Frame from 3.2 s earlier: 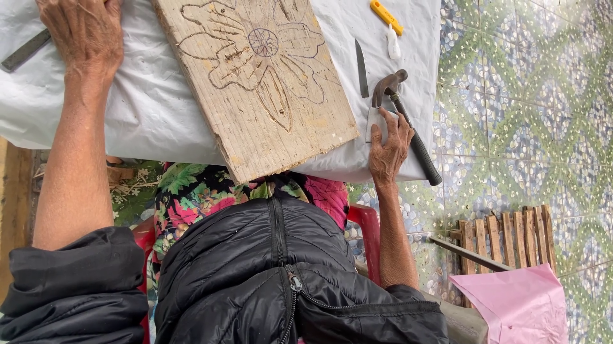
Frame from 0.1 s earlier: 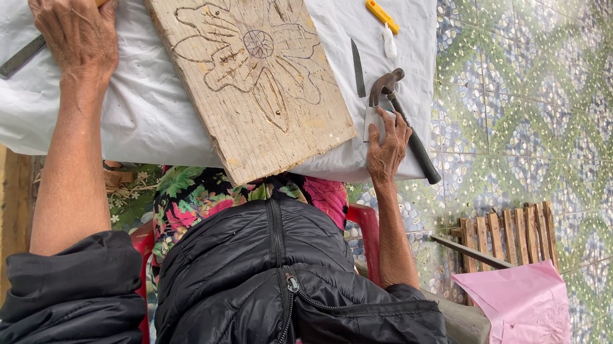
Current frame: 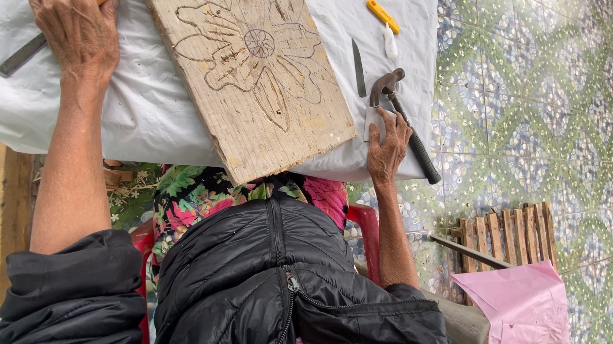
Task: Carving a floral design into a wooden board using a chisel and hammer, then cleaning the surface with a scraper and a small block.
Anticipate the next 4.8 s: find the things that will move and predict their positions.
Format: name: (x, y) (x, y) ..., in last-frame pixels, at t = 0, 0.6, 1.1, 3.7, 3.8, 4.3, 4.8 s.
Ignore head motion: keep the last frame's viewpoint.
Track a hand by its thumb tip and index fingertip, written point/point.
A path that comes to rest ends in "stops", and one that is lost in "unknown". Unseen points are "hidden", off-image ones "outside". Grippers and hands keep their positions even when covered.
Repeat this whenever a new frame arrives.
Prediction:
small gray block: (374, 121) (374, 121) (374, 121) (394, 95) (394, 48) outside outside
wooden-handled chisel: (40, 41) (39, 41) (39, 41) hidden outside outside outside
right hand: (374, 123)/(379, 108) (374, 124)/(380, 108) (374, 123)/(380, 108) (389, 89)/(399, 76) (389, 44)/(396, 33) outside outside

